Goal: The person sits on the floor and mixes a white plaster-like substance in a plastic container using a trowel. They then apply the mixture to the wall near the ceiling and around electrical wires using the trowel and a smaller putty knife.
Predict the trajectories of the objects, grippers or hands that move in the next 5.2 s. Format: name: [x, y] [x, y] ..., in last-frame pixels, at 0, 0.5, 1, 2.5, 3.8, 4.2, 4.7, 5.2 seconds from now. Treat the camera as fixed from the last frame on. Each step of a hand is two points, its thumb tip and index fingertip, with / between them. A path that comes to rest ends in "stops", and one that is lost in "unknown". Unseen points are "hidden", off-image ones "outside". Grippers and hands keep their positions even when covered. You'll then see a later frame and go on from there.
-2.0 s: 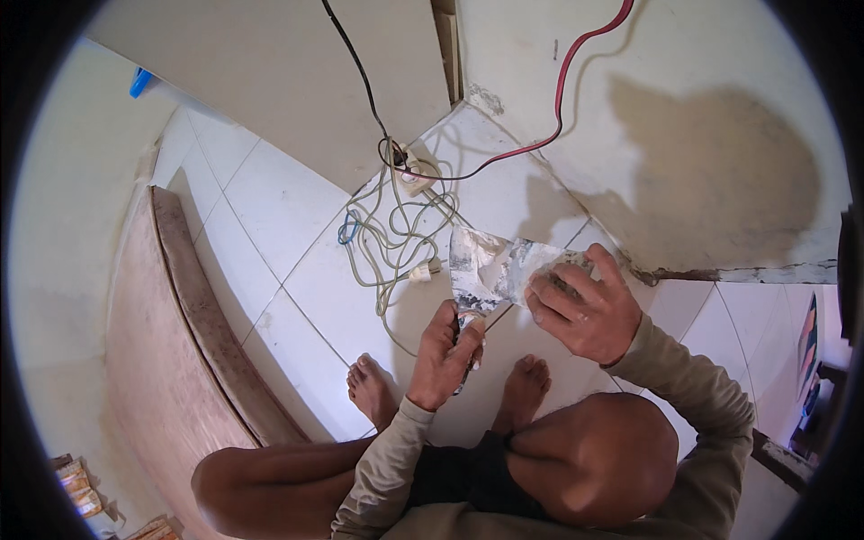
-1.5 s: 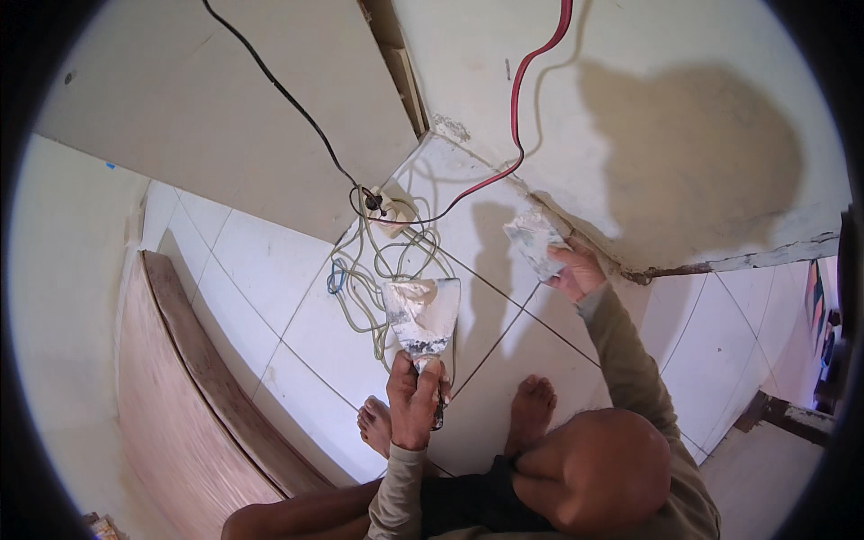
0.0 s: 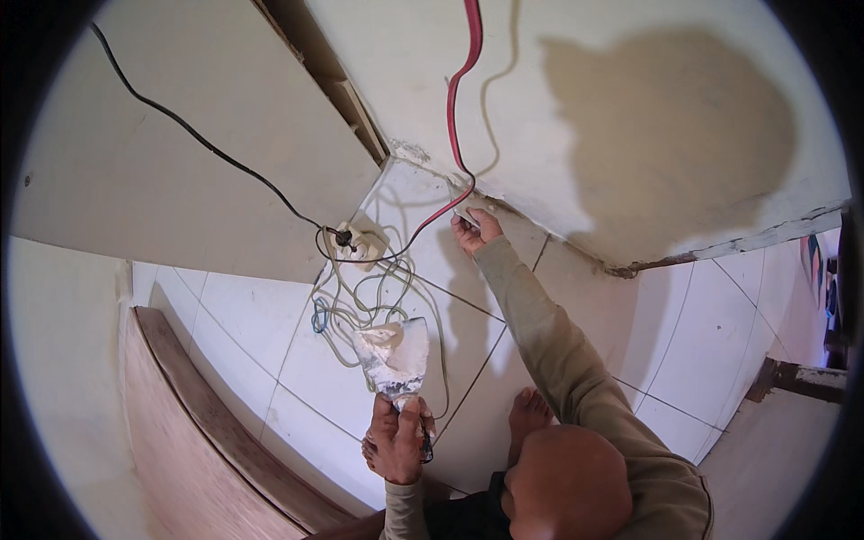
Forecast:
flat rectangular scraper blade: [464, 212] [519, 230] [417, 175] [448, 240] [500, 219] [509, 246] [467, 221] [513, 201]
right hand: [470, 208]/[468, 207] [526, 241]/[523, 234] [423, 181]/[414, 175] [460, 243]/[455, 238] [508, 222]/[502, 218] [514, 251]/[513, 246] [474, 213]/[472, 211] [522, 209]/[516, 200]

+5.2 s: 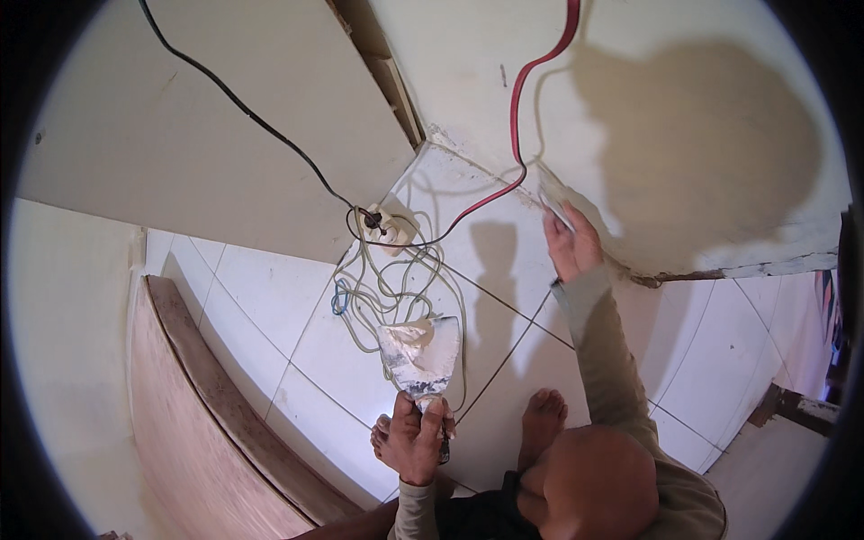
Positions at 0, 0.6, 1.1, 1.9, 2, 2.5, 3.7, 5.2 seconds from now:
wide putty knife with dark handle: [423, 369] [427, 368] [426, 358] [435, 401] [437, 401] [441, 397] [437, 395] [426, 406]
flat rectangular scraper blade: [552, 198] [515, 236] [519, 183] [528, 164] [532, 171] [518, 174] [537, 313] [509, 157]
left hand: [435, 404]/[433, 400] [443, 401]/[440, 399] [450, 388]/[447, 386] [457, 428]/[456, 425] [461, 427]/[460, 425] [466, 421]/[465, 422] [461, 422]/[461, 420] [451, 430]/[450, 435]
right hand: [561, 207]/[555, 198] [520, 248]/[520, 227] [523, 212]/[517, 200] [545, 195]/[542, 187] [557, 202]/[552, 193] [534, 201]/[523, 193] [562, 304]/[536, 309] [537, 166]/[536, 169]

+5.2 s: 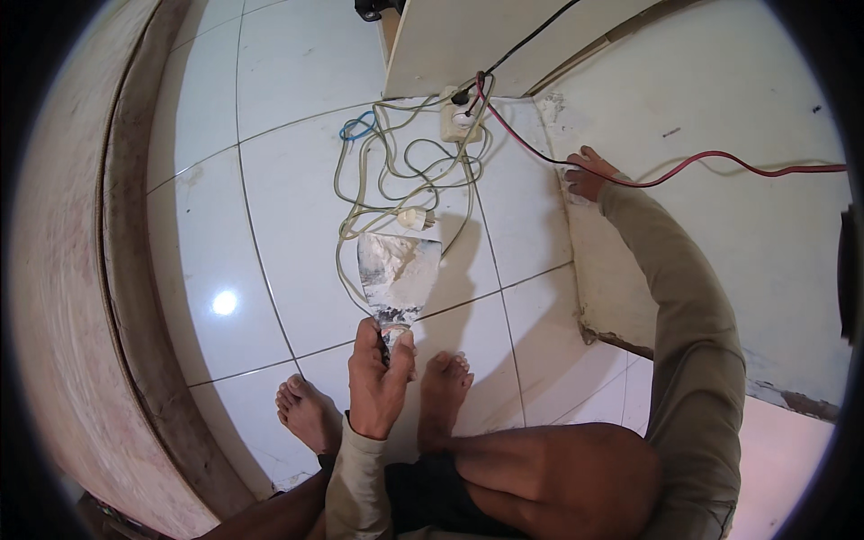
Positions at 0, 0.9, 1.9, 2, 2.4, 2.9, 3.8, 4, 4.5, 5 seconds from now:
wide putty knife with dark handle: [397, 290] [402, 287] [404, 293] [397, 289] [422, 292] [405, 286] [434, 295] [440, 301] [445, 298] [393, 2]
flat rectangular scraper blade: [572, 167] [565, 167] [568, 151] [573, 179] [591, 246] [563, 182] [575, 223] [581, 280] [530, 362] [541, 349]
left hand: [409, 336]/[399, 342] [415, 338]/[406, 340] [414, 342]/[406, 345] [411, 339]/[404, 342] [429, 341]/[420, 343] [417, 339]/[410, 340] [440, 344]/[434, 344] [444, 349]/[437, 347] [439, 351]/[434, 348] [245, 69]/[298, 38]
right hand: [585, 191]/[581, 192] [561, 192]/[559, 187] [565, 189]/[569, 179] [572, 222]/[576, 213] [583, 276]/[584, 266] [555, 209]/[550, 198] [573, 255]/[574, 252] [578, 321]/[579, 316] [533, 372]/[528, 355] [569, 357]/[536, 333]

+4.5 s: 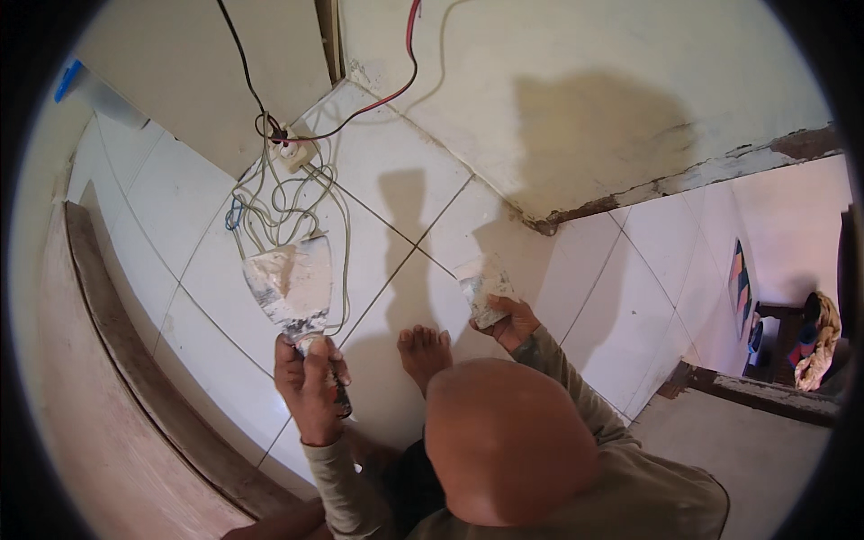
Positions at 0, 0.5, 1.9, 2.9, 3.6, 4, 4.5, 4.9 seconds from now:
wide putty knife with dark handle: [296, 300] [98, 246] [288, 226] [326, 204] [247, 216] [238, 276] [237, 284] [241, 293]
flat rectangular scraper blade: [487, 290] [464, 277] [430, 178] [388, 177] [423, 185] [370, 98] [371, 91] [384, 89]
left hand: [315, 339]/[317, 338] [78, 319]/[98, 272] [272, 269]/[279, 265] [318, 251]/[311, 253] [244, 264]/[243, 253] [242, 309]/[239, 296] [238, 313]/[240, 309] [244, 325]/[242, 317]
right hand: [493, 298]/[484, 285] [495, 268]/[455, 265] [439, 191]/[430, 171] [409, 193]/[386, 167] [442, 186]/[431, 180] [379, 108]/[373, 101] [376, 92]/[371, 85] [389, 96]/[381, 83]

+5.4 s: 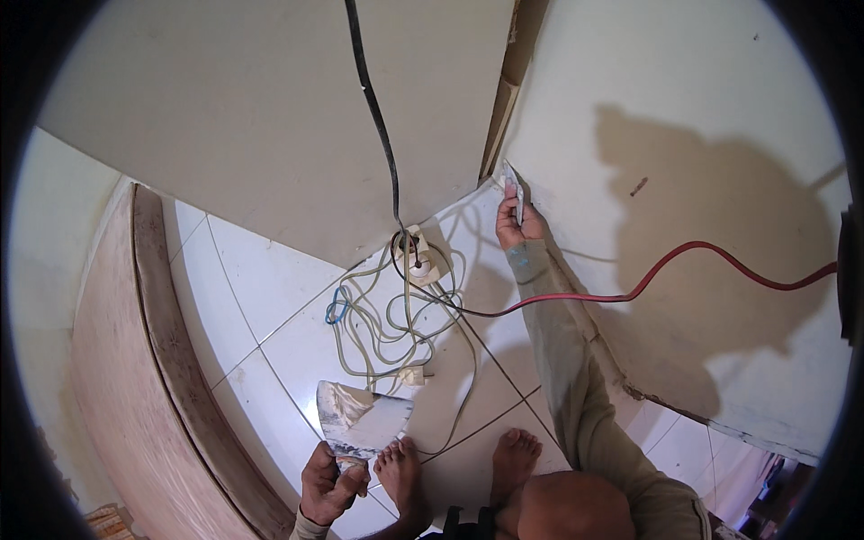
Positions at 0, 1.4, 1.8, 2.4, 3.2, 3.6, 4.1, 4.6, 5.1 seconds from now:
wide putty knife with dark handle: [356, 432] [409, 394] [350, 410] [337, 410] [367, 395] [412, 389] [399, 406] [409, 435] [431, 422]
flat rectangular scraper blade: [514, 193] [491, 408] [546, 300] [525, 205] [576, 346] [464, 424] [518, 380] [470, 374] [496, 426]
left hand: [357, 468]/[351, 454] [384, 425]/[382, 406] [361, 440]/[342, 423] [346, 443]/[331, 429] [374, 436]/[366, 433] [405, 434]/[392, 418] [388, 445]/[391, 434] [397, 480]/[398, 469] [391, 456]/[398, 431]
right hand: [520, 196]/[513, 184] [517, 402]/[507, 368] [552, 304]/[545, 290] [533, 205]/[527, 196] [586, 354]/[579, 334] [487, 422]/[470, 396] [543, 393]/[537, 355] [512, 382]/[498, 366] [506, 415]/[488, 388]

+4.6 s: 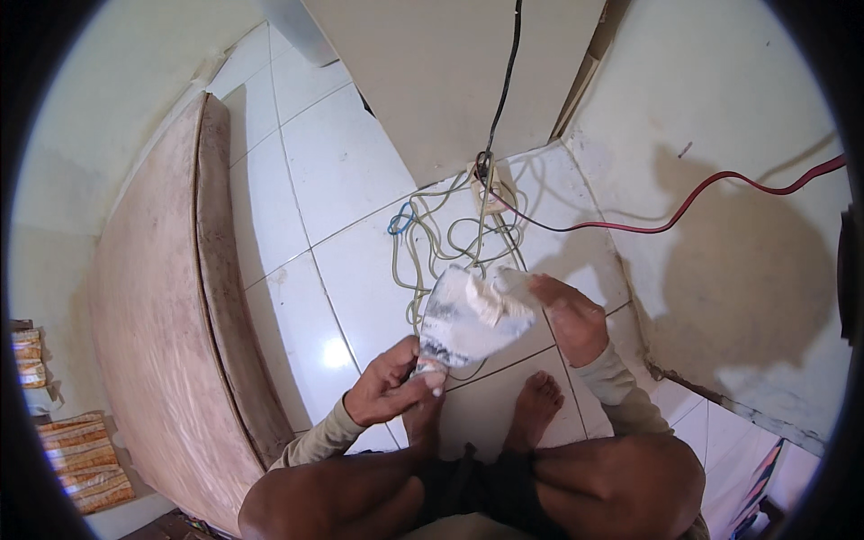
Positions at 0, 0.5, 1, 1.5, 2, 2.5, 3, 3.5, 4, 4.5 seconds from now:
wide putty knife with dark handle: [459, 327] [476, 326] [435, 330] [427, 330] [413, 329] [415, 330] [418, 341] [461, 329] [484, 345] [470, 326]
flat rectangular scraper blade: [520, 286] [537, 339] [566, 320] [579, 183] [567, 164] [571, 161] [590, 167] [627, 287] [528, 323] [557, 356]
left hand: [436, 374]/[439, 364] [428, 361]/[446, 326] [419, 358]/[414, 338] [414, 362]/[407, 340] [402, 363]/[393, 343] [401, 363]/[394, 343] [406, 372]/[396, 352] [440, 367]/[438, 363] [463, 364]/[466, 377] [451, 367]/[446, 353]
right hand: [556, 302]/[548, 281] [549, 326]/[533, 304] [586, 320]/[577, 296] [586, 193]/[576, 185] [572, 169]/[566, 163] [574, 167]/[572, 159] [594, 177]/[589, 166] [630, 308]/[625, 294] [551, 340]/[544, 324] [576, 357]/[567, 336]

